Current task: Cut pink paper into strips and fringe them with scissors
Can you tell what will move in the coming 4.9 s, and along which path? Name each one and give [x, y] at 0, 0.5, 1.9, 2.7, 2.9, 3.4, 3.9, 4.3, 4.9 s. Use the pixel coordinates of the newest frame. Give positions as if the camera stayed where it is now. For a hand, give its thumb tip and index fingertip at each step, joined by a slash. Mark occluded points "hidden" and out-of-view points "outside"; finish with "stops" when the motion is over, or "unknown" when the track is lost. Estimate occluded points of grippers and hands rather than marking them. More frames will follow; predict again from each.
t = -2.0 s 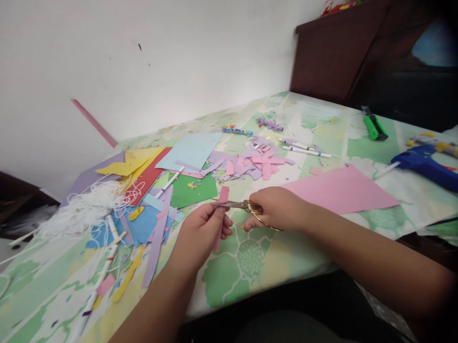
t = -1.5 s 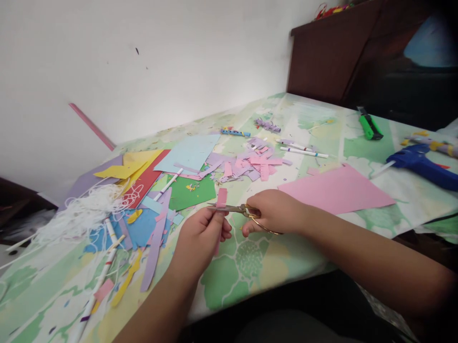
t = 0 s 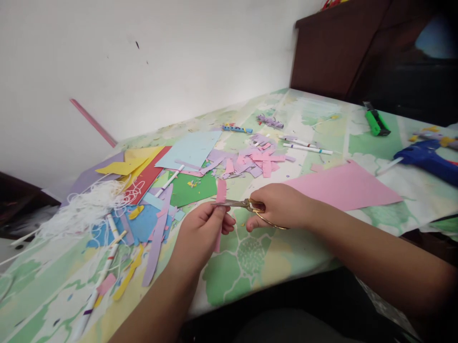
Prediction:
pink paper strip: [221, 199] [224, 201] [222, 201] [225, 198] [224, 197] [223, 194] [226, 191] [220, 195] [231, 191]

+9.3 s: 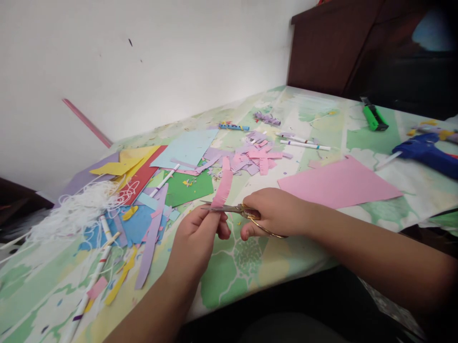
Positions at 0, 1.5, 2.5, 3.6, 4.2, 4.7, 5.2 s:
left hand: [219, 214]/[227, 222] [222, 208]/[229, 215] stops

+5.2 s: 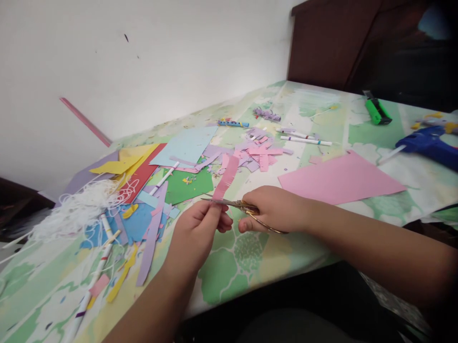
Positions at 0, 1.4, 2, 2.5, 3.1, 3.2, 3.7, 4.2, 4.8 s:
pink paper strip: [227, 179] [218, 176] [236, 187] [228, 179] [222, 175] [223, 175] [220, 175] [211, 179] [216, 176]

